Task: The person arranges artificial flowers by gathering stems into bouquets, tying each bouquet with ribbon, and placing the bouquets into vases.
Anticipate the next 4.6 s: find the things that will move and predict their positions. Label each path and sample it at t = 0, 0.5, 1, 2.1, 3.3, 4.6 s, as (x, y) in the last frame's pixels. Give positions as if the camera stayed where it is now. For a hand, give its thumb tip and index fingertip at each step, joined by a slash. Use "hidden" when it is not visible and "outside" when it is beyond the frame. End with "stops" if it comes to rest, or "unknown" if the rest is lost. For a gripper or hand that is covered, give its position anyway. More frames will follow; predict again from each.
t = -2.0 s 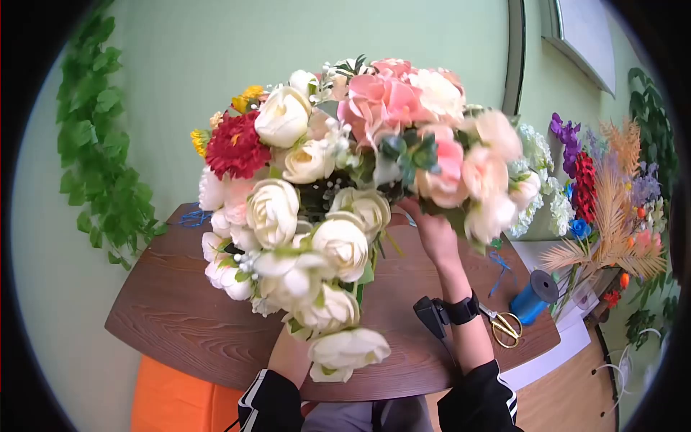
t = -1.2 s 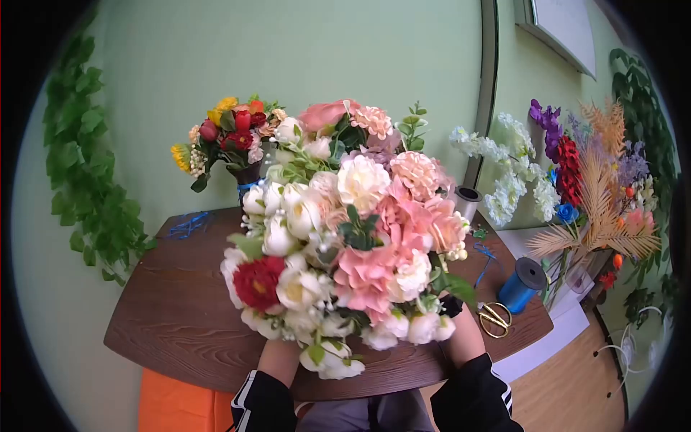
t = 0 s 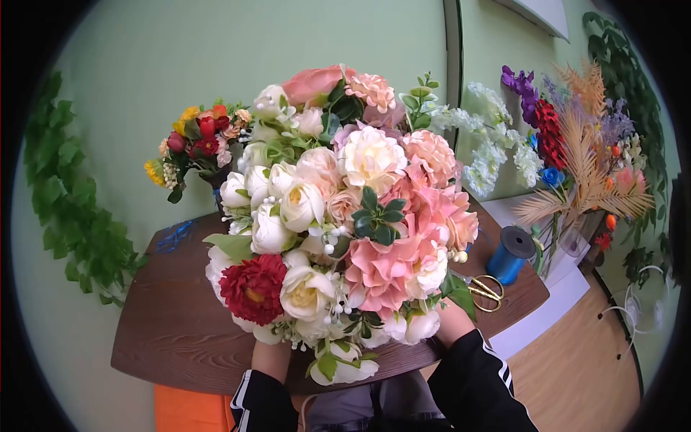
large pink and white bouquet: (341, 221) (336, 236) (337, 233) (276, 204) (258, 165) (314, 164)
blue ribbon piece: (465, 236) (465, 236) (465, 236) hidden (371, 214) (330, 277)
left hand: (310, 273)/(307, 263) (296, 269)/(294, 261) (298, 276)/(296, 272) (289, 276)/(289, 278) (315, 183)/(324, 182) (361, 221)/(363, 221)
right hand: (366, 241)/(367, 224) (375, 254)/(376, 235) (370, 239)/(374, 218) (465, 218)/(466, 217) (355, 202)/(370, 204) (365, 232)/(371, 231)

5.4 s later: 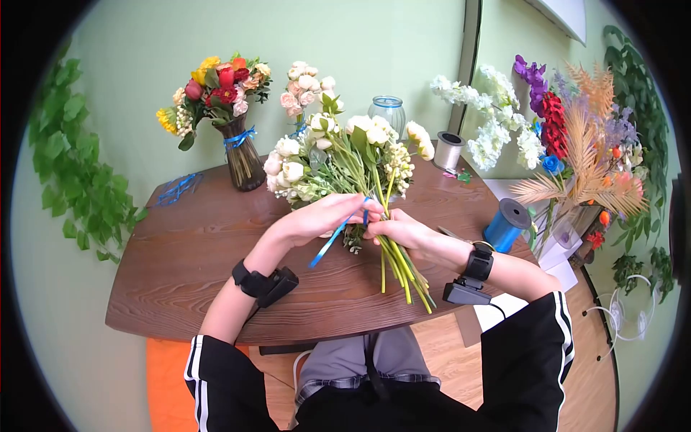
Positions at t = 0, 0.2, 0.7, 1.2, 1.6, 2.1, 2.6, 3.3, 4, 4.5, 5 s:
large pink and white bouquet: (348, 173) (347, 176) (354, 160) (359, 193) stops
blue ribbon piece: (343, 229) (364, 202) (393, 204) (412, 226) (411, 235) (404, 229) (399, 228) (396, 226) (388, 249) (383, 253) (381, 250)
left hand: (366, 201)/(380, 209) (363, 209)/(377, 202) (382, 211)/(384, 211) (389, 236)/(384, 232) (382, 244)/(384, 238) (385, 238)/(382, 236) (385, 238)/(381, 236) (386, 242)/(381, 239) (387, 242)/(386, 239) (386, 250)/(397, 241) (383, 244)/(386, 249)
right hand: (367, 233)/(368, 233) (370, 236)/(369, 234) (363, 232)/(362, 228) (362, 249)/(367, 238) (381, 263)/(389, 267) (409, 232)/(401, 241) (407, 241)/(400, 239) (399, 229)/(395, 228) (391, 246)/(386, 251) (395, 250)/(385, 247) (397, 247)/(391, 252)

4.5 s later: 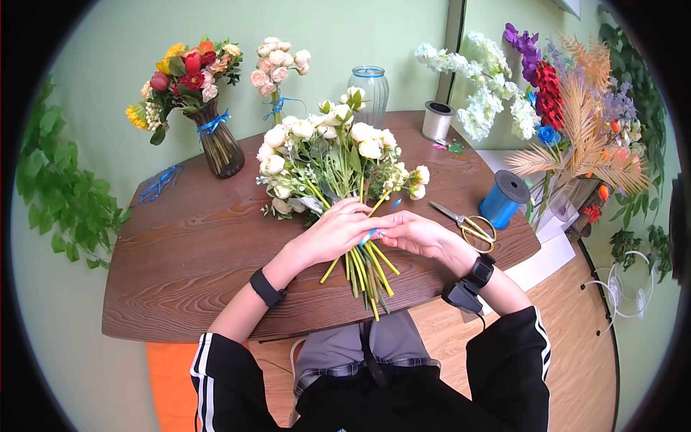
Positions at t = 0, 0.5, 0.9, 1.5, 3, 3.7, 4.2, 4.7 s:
left hand: (372, 231)/(383, 221) (367, 226)/(371, 230) (363, 222)/(362, 235) (357, 214)/(354, 232) (354, 241)/(344, 245) (362, 236)/(367, 244) (356, 236)/(361, 248) (360, 238)/(369, 241)
right hand: (382, 231)/(371, 228) (385, 228)/(378, 233) (397, 209)/(394, 225) (383, 188)/(386, 204) (384, 230)/(383, 234) (385, 244)/(385, 246) (387, 246)/(388, 250) (387, 228)/(378, 226)

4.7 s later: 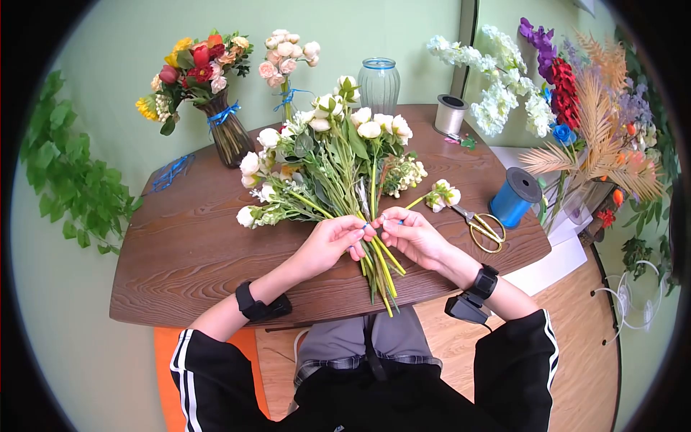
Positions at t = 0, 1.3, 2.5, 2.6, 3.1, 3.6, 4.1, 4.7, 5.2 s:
left hand: (362, 230)/(371, 234) (365, 235)/(354, 208) (366, 239)/(356, 212) (371, 241)/(354, 205) (371, 245)/(363, 231) (363, 243)/(359, 238) (355, 258)/(350, 253) (355, 262)/(348, 251) (323, 239)/(325, 244)
right hand: (389, 222)/(380, 219) (372, 226)/(370, 223) (372, 230)/(368, 227) (371, 230)/(367, 230) (375, 229)/(368, 232) (377, 229)/(372, 232) (378, 223)/(385, 216) (382, 224)/(387, 216) (398, 203)/(390, 223)

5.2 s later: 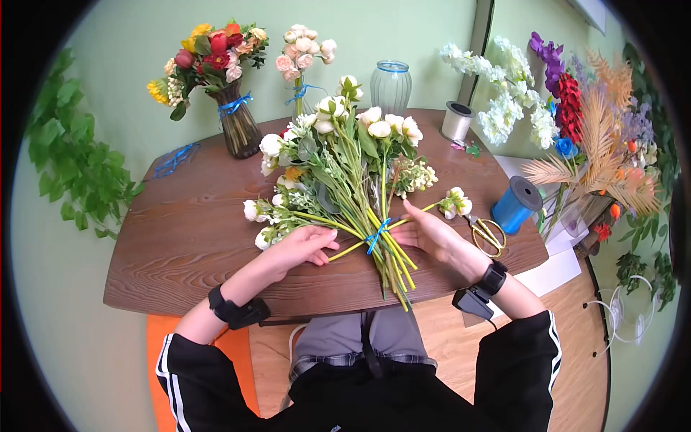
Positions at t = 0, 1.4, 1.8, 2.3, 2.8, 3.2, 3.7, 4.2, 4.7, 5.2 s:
large pink and white bouquet: (343, 171) (361, 123) (393, 77) outside outside outside outside (395, 22) (397, 38) (407, 32)
blue ribbon piece: (377, 235) (386, 206) (398, 180) (424, 65) (433, 12) (416, 19) (399, 38) (399, 57) (398, 76) (399, 65)
left hand: (333, 232)/(332, 239) (370, 168)/(358, 176) (389, 140)/(383, 151) (432, 15)/(429, 24) outside outside (402, 17)/(395, 16) (409, 51)/(399, 37) (400, 70)/(381, 55) (385, 6)/outside
right hand: (407, 202)/(397, 222) (368, 196)/(371, 158) (382, 157)/(387, 105) (404, 83)/(396, 70) (398, 28)/(401, 24) (388, 24)/(392, 23) (381, 51)/(383, 56) (393, 63)/(390, 57) (402, 70)/(401, 62) (473, 44)/(469, 38)

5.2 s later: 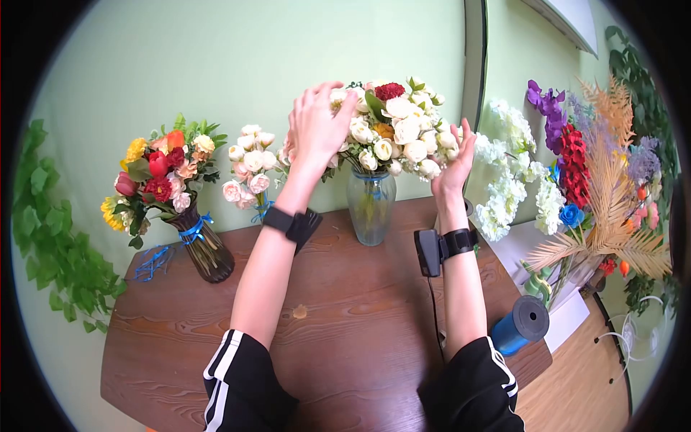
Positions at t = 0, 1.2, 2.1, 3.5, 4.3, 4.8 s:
large pink and white bouquet: (383, 132) (368, 133) (373, 142) (369, 151) (370, 148) (379, 162)
blue ribbon piece: (375, 188) (372, 188) hidden hidden (382, 217) hidden
pale blue ribbed glass vase: (370, 207) (370, 205) (376, 218) (366, 232) (370, 232) (373, 235)
left hand: (350, 97)/(333, 84) (326, 157)/(332, 158) (344, 194)/(341, 186) (331, 193)/(333, 188) (370, 202)/(359, 183) (368, 210)/(358, 188)
right hand: (473, 135)/(465, 121) (390, 165)/(391, 156) (402, 177)/(399, 165) (374, 211)/(394, 188) (379, 215)/(383, 191) (401, 218)/(405, 201)

